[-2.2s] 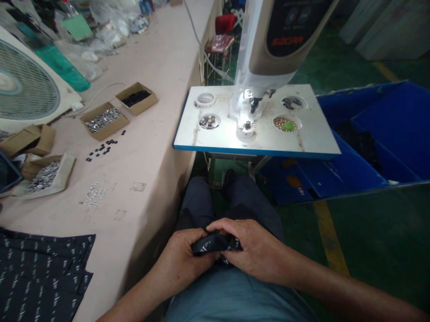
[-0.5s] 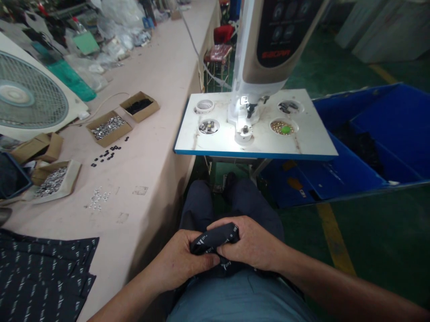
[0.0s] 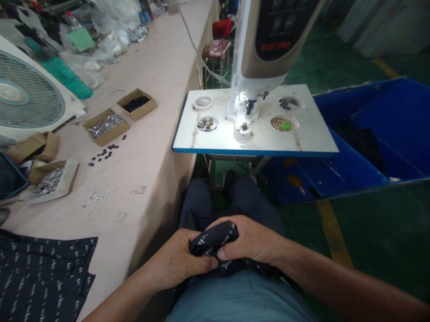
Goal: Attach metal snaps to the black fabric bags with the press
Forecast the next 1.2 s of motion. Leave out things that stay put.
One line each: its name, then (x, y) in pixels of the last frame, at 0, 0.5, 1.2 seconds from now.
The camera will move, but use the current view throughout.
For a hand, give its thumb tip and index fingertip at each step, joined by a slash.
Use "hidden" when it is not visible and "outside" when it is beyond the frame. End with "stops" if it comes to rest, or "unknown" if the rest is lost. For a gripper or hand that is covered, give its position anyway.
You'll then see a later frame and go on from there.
left hand: (218, 265)/(207, 265) (218, 265)/(210, 264) (218, 254)/(207, 256)
right hand: (223, 260)/(207, 240) (224, 253)/(207, 240) (222, 247)/(205, 231)

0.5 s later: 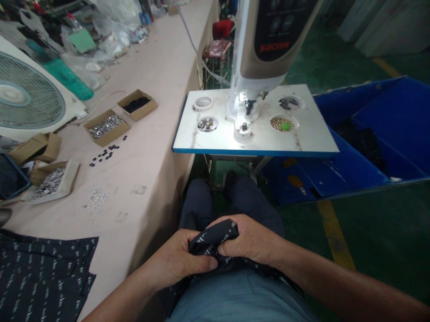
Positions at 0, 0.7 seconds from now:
left hand: (218, 264)/(210, 264) (218, 254)/(207, 256)
right hand: (224, 253)/(206, 240) (222, 247)/(205, 231)

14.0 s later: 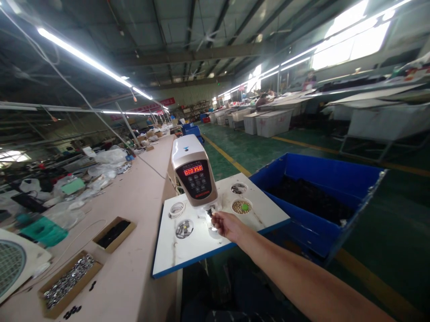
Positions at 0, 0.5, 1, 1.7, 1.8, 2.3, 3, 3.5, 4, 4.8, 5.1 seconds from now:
black patterned fabric bag: hidden hidden (221, 293) (230, 277) (229, 271) (224, 261) (223, 257) (221, 248) stops
right hand: (213, 215)/(213, 217) (214, 214)/(214, 217) (224, 313)/(203, 266) (220, 250)/(228, 253) (219, 240)/(225, 244) (219, 241)/(221, 240) (217, 227)/(218, 231) (214, 215)/(214, 219) (214, 215)/(214, 218) (214, 215)/(213, 215) (215, 215)/(214, 213)

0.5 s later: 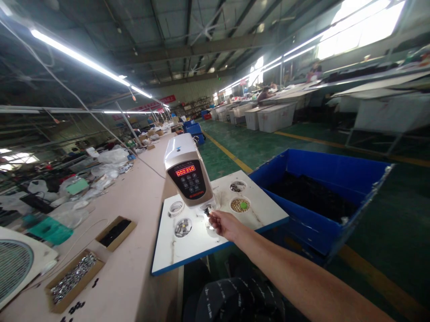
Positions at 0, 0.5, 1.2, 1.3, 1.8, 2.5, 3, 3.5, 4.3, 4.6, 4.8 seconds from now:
black patterned fabric bag: hidden (215, 292) (225, 277) (225, 270) (220, 259) (219, 256) (218, 246) stops
right hand: (211, 213)/(210, 216) (217, 313)/(198, 266) (216, 249)/(224, 252) (215, 239)/(222, 243) (215, 240)/(218, 239) (214, 227)/(215, 229) (211, 214)/(211, 217) (211, 214)/(212, 217) (212, 214)/(211, 214) stops

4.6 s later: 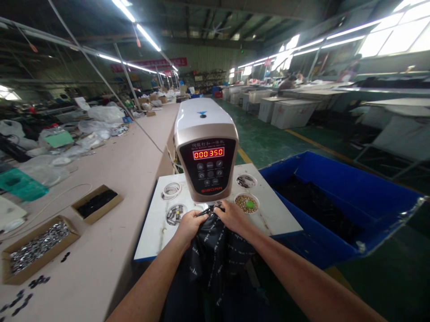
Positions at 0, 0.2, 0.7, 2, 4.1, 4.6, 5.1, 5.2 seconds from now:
black patterned fabric bag: (215, 249) (215, 249) (216, 250) outside hidden hidden hidden hidden
left hand: (208, 216)/(207, 217) (207, 217)/(206, 216) (207, 217)/(206, 217) (247, 299)/(243, 288) unknown
right hand: (215, 208)/(215, 204) (217, 207)/(216, 205) (218, 206)/(217, 206) (242, 284)/(239, 275) unknown

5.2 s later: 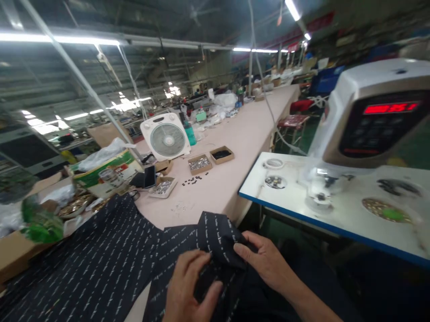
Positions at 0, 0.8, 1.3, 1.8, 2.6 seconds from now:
black patterned fabric bag: (198, 264) (267, 269) (269, 294) (271, 293) (263, 293)
left hand: (212, 279)/(208, 255) (257, 230)/(260, 233) (243, 278)/(249, 265) (256, 282)/(259, 280) (259, 277)/(262, 278)
right hand: (233, 245)/(234, 252) (290, 254)/(302, 212) (273, 265)/(283, 273) (264, 271)/(272, 279) (262, 270)/(261, 267)

